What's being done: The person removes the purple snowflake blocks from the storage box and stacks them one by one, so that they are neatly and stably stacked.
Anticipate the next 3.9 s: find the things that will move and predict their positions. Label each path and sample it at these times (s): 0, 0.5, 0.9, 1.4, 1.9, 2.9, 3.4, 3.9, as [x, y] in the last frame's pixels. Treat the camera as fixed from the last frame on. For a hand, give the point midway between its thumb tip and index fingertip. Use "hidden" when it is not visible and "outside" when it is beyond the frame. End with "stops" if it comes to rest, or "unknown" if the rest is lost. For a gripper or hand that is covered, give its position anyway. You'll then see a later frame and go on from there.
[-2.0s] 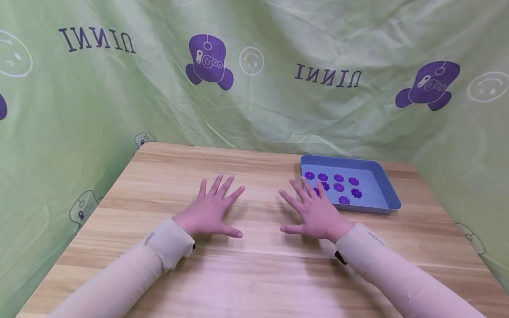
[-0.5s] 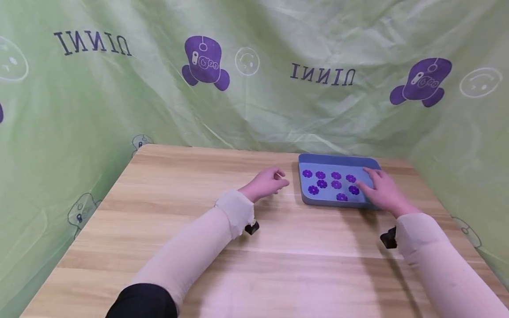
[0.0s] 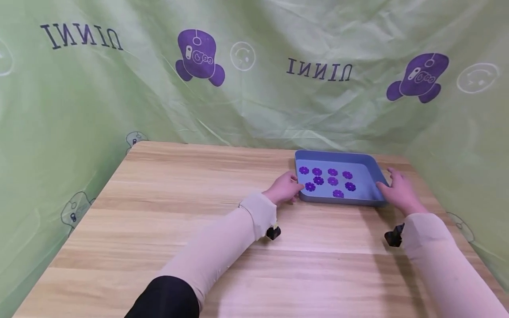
blue plastic tray: [341, 178] [335, 180] [313, 184] [287, 188] [273, 192] [257, 195] [252, 198] [251, 201]
left hand: [302, 185] [293, 187] [268, 191] [240, 194] [225, 196] [216, 194] [213, 202] [211, 203]
right hand: [388, 175] [383, 185] [360, 188] [335, 190] [320, 193] [304, 198] [301, 202] [300, 204]

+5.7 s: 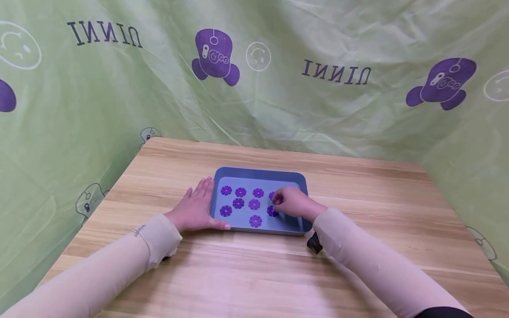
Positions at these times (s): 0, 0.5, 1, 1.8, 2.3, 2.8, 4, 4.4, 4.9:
purple snowflake block: [272, 211] [273, 211] [274, 212] [274, 217] [292, 197] [307, 192] [332, 204] stops
right hand: [274, 208] [274, 213] [275, 213] [279, 215] [296, 197] [312, 191] [338, 204] stops

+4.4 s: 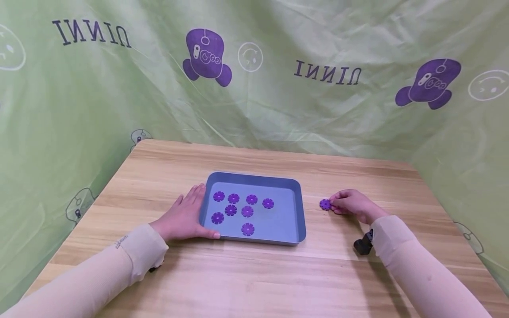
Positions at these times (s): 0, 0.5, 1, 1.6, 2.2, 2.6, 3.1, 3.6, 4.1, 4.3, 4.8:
purple snowflake block: [268, 203] [268, 203] [268, 203] [268, 203] [268, 203] [268, 203] [263, 203] [264, 203] [266, 204] [268, 198] [277, 195]
right hand: [331, 204] [330, 205] [329, 204] [293, 195] [275, 201] [271, 198] [267, 205] [268, 205] [270, 202] [273, 196] [280, 194]

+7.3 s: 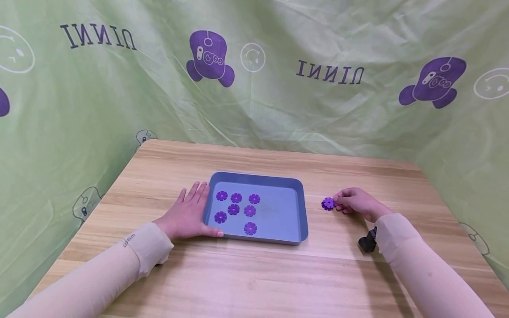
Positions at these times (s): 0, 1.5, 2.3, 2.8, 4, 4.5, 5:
right hand: [335, 202] [333, 203] [296, 190] [266, 211] [250, 228] stops

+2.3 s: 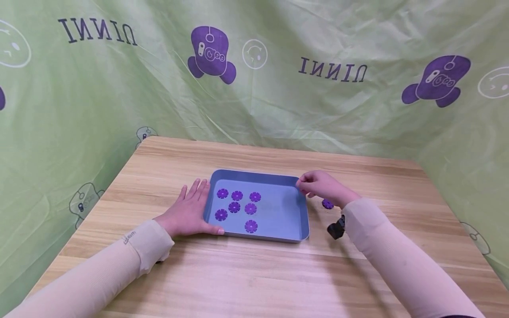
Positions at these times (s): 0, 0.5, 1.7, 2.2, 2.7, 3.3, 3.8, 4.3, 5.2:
purple snowflake block: [251, 226] [251, 226] [250, 226] [251, 226] [251, 227] [252, 222] [262, 213] [275, 203] [310, 192]
right hand: [298, 189] [267, 209] [251, 227] [253, 226] [253, 225] [256, 218] [265, 210] [279, 200] [315, 192]

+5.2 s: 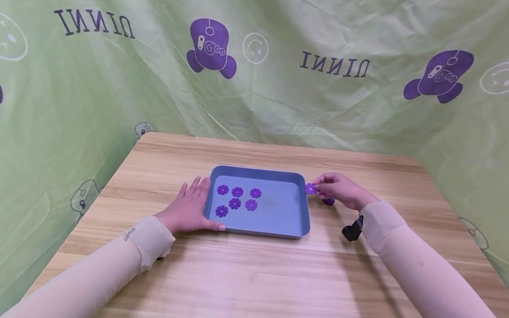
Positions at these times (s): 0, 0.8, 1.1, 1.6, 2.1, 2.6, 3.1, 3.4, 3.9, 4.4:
purple snowflake block: [311, 189] [331, 195] stops
right hand: [316, 188] [335, 194] [337, 196] [338, 197] [336, 196] [336, 196] [336, 197] [336, 196] [326, 200] [327, 202]

